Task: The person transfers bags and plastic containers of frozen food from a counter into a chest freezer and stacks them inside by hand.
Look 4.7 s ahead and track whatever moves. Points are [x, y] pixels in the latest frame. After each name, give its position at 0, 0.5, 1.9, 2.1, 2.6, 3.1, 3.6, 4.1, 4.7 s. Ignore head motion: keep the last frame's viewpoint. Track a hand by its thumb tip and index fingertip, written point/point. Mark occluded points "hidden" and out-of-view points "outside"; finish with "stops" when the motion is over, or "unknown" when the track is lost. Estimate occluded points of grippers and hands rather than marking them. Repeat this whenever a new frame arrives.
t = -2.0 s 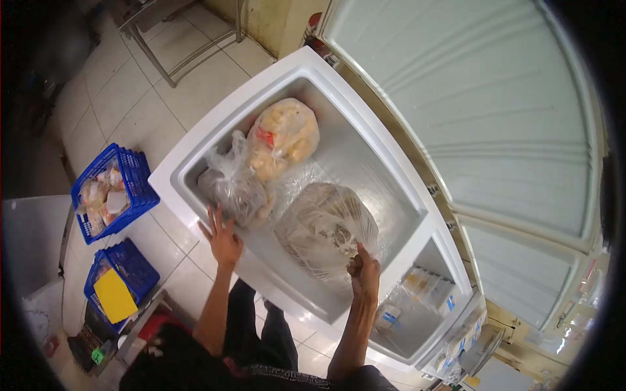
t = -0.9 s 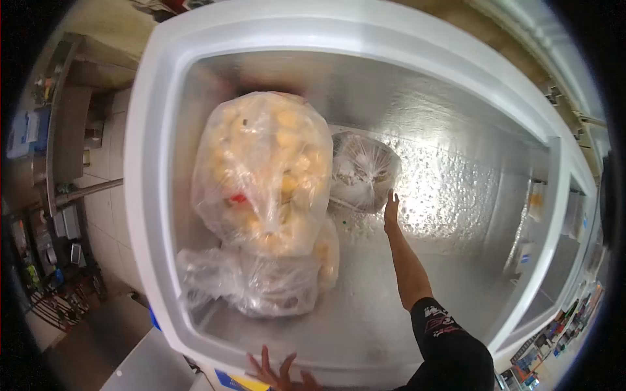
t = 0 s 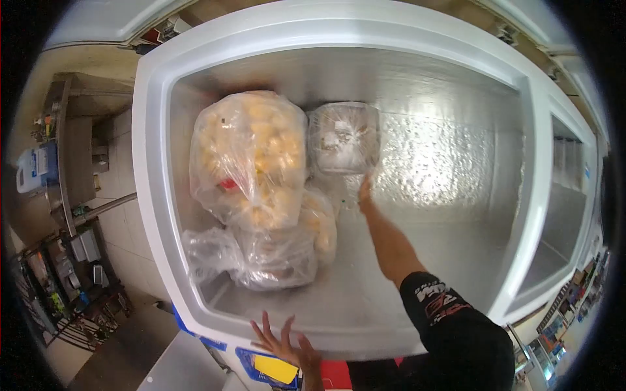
clear food container with blue and purple label: [532, 217] [532, 217] [532, 217] [532, 217] [532, 217] [526, 215] [540, 214] [544, 214] [570, 203]
left hand: [299, 330]/[295, 321] [308, 378]/[290, 358] [551, 300]/[552, 289] [550, 298]/[549, 287] [556, 288]/[556, 277] [526, 216]/[514, 211] [539, 213]/[534, 213] [546, 209]/[540, 209] [575, 212]/[570, 213]
right hand: [354, 177]/[362, 176] [432, 380]/[414, 349] [565, 317]/[565, 312] [572, 306]/[572, 301] [572, 273]/[576, 263] [567, 268]/[570, 262] [570, 269]/[572, 263] unknown

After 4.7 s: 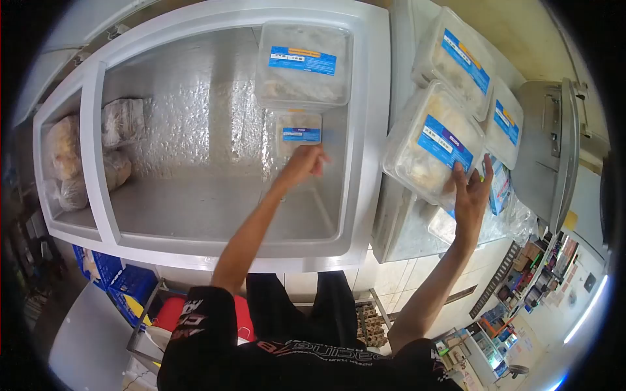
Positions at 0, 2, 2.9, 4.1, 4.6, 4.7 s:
stack of clear food containers with blue and purple labels: [439, 144] [296, 136] [321, 135] hidden hidden hidden
clear food container with blue and purple label: [446, 222] [453, 209] [288, 139] hidden hidden hidden
stack of clear food containers with blue and orange labels: [459, 62] [459, 62] [463, 67] [299, 176] [309, 136] [310, 137]
left hand: [319, 149]/[323, 153] [281, 153]/[280, 146] [275, 136]/[271, 132] [269, 161]/[270, 155] [298, 144]/[290, 135] [290, 139]/[278, 134]
right hand: [458, 166]/[484, 156] [468, 240]/[483, 240] [471, 114]/[463, 114] [342, 206]/[351, 187] [336, 192]/[338, 177] [403, 192]/[406, 176]

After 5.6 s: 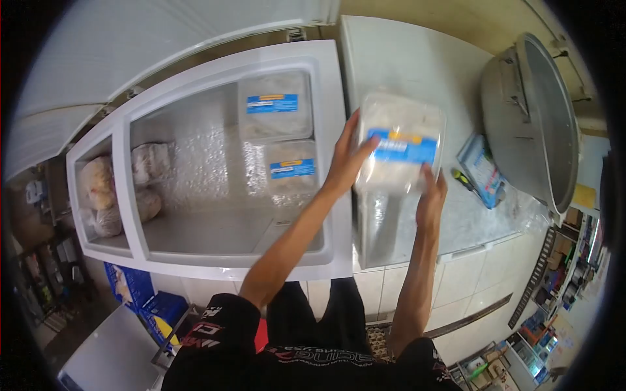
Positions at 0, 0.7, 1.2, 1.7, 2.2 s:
clear food container with blue and orange label: [399, 145] [290, 168] stops
left hand: [372, 140]/[356, 115] [257, 165]/[248, 164] [259, 166]/[259, 160] [248, 194]/[260, 192] [250, 188]/[274, 184]
right hand: [425, 166]/[428, 159] [298, 200]/[296, 197] [308, 193]/[292, 178] [266, 238]/[271, 225] [252, 283]/[251, 272]

